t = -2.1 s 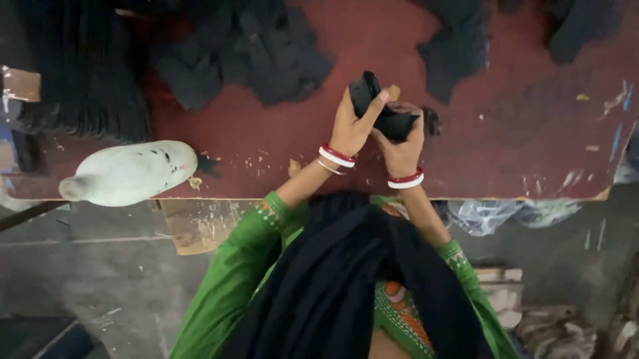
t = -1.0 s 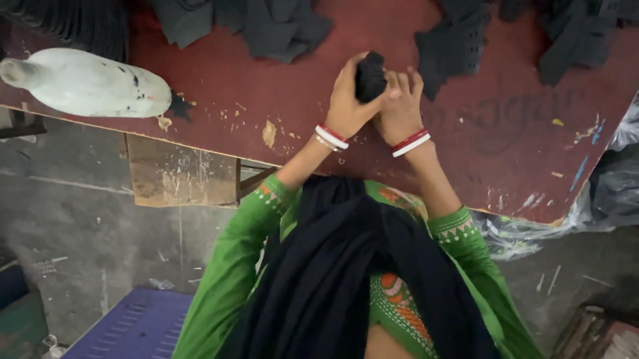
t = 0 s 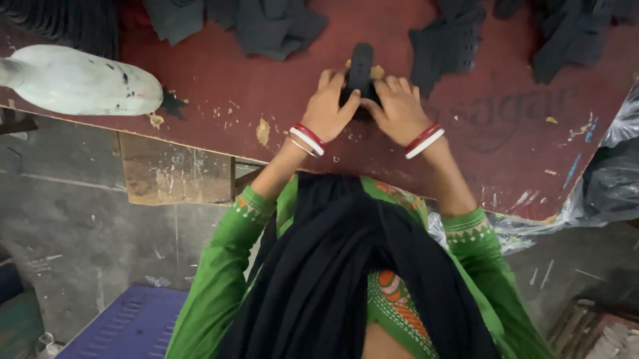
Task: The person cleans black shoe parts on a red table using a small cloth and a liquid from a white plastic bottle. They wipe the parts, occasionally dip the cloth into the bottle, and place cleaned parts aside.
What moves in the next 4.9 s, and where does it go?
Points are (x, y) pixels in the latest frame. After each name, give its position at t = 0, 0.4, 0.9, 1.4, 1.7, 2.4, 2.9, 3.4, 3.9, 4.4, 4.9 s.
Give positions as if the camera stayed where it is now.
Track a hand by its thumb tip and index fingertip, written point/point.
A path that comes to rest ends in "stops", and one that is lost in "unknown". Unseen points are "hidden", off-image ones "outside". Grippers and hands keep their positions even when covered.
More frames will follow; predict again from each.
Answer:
stack of black shoe parts: (359, 76) (357, 90) (368, 100) (375, 98) (379, 99) (371, 92) (377, 90) (371, 95) (374, 91) (369, 98) (363, 90)
small dark cloth: (417, 115) (418, 118) (419, 120) (417, 115) (431, 118) (403, 104) (417, 99) (379, 106) (440, 108) (393, 99) (406, 105)
left hand: (358, 92)/(349, 67) (357, 95)/(340, 74) (368, 126)/(366, 60) (372, 120)/(375, 54) (372, 123)/(381, 55) (368, 118)/(371, 50) (376, 117)/(375, 54) (371, 122)/(378, 69) (369, 115)/(358, 43) (372, 118)/(370, 62) (352, 107)/(336, 28)
right hand: (368, 102)/(379, 81) (368, 104)/(377, 86) (416, 134)/(409, 119) (407, 111)/(411, 104) (422, 118)/(426, 112) (394, 100)/(397, 92) (407, 92)/(409, 86) (377, 103)/(377, 96) (424, 99)/(430, 97) (385, 95)/(386, 88) (394, 97)/(398, 92)

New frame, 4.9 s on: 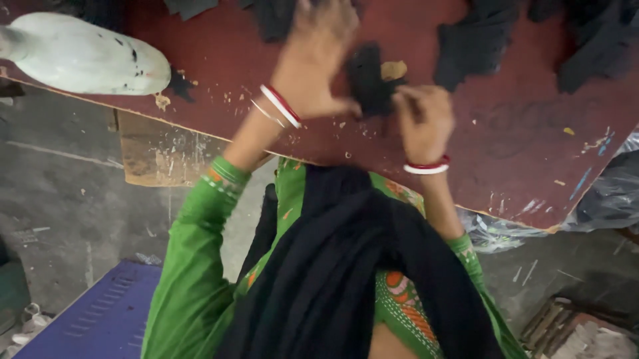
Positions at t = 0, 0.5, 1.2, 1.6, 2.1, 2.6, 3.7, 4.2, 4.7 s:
small dark cloth: (412, 104) (456, 99) (419, 102) (410, 92) (438, 99) (423, 97) (437, 106) stops
left hand: (359, 102)/(350, 16) (373, 114)/(371, 53) (356, 101)/(340, 24) (366, 113)/(356, 51) (363, 117)/(369, 57) (346, 102)/(339, 22) (369, 103)/(347, 47) (359, 78)/(348, 32) (349, 85)/(335, 43)
right hand: (402, 94)/(408, 90) (443, 86)/(448, 82) (406, 92)/(411, 89) (396, 87)/(399, 82) (425, 89)/(429, 85) (406, 89)/(411, 84) (423, 93)/(428, 90) stops

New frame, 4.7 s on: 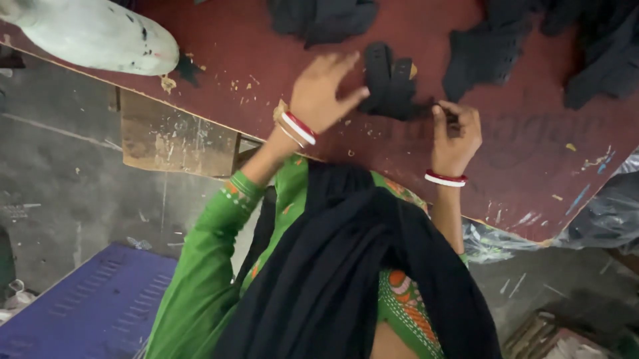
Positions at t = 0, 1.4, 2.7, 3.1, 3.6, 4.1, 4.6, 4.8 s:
stack of black shoe parts: (389, 88) (358, 82) (398, 107) (396, 109) (393, 107) (395, 113) (404, 111) (402, 106)
small dark cloth: (449, 118) (392, 85) (437, 120) (410, 122) (396, 120) (413, 127) (454, 130) (448, 129)
black shoe part: hidden hidden (398, 106) (397, 107) (393, 106) (375, 35) (375, 35) hidden
left hand: (364, 93)/(353, 50) (358, 119)/(335, 59) (384, 147)/(389, 76) (392, 134)/(407, 76) (391, 130)/(405, 82) (389, 138)/(404, 69) (395, 130)/(413, 70) (394, 106)/(406, 29)
right hand: (437, 108)/(443, 105) (377, 91)/(386, 73) (421, 128)/(430, 104) (399, 123)/(409, 102) (403, 125)/(400, 116) (410, 121)/(412, 118) (446, 121)/(451, 119) (434, 120)/(439, 118)

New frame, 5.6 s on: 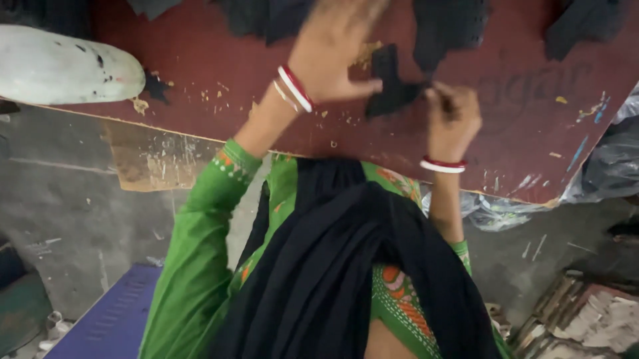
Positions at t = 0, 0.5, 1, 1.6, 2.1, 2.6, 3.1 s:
stack of black shoe parts: (391, 88) (398, 101) (396, 95) (403, 102) (387, 92) (392, 97) (395, 100)
small dark cloth: (443, 102) (462, 100) (457, 111) (442, 110) (387, 108) (456, 107) (459, 107)
black shoe part: hidden hidden hidden (402, 100) (388, 88) (372, 41) (363, 24)
left hand: (378, 93)/(378, 12) (388, 127)/(406, 59) (385, 110)/(396, 32) (389, 129)/(407, 67) (380, 124)/(394, 54) (379, 103)/(387, 13) (388, 123)/(399, 53)
right hand: (431, 96)/(438, 92) (452, 96)/(457, 91) (446, 103)/(451, 98) (432, 101)/(437, 97) (390, 104)/(392, 97) (443, 101)/(449, 95) (448, 98)/(454, 93)

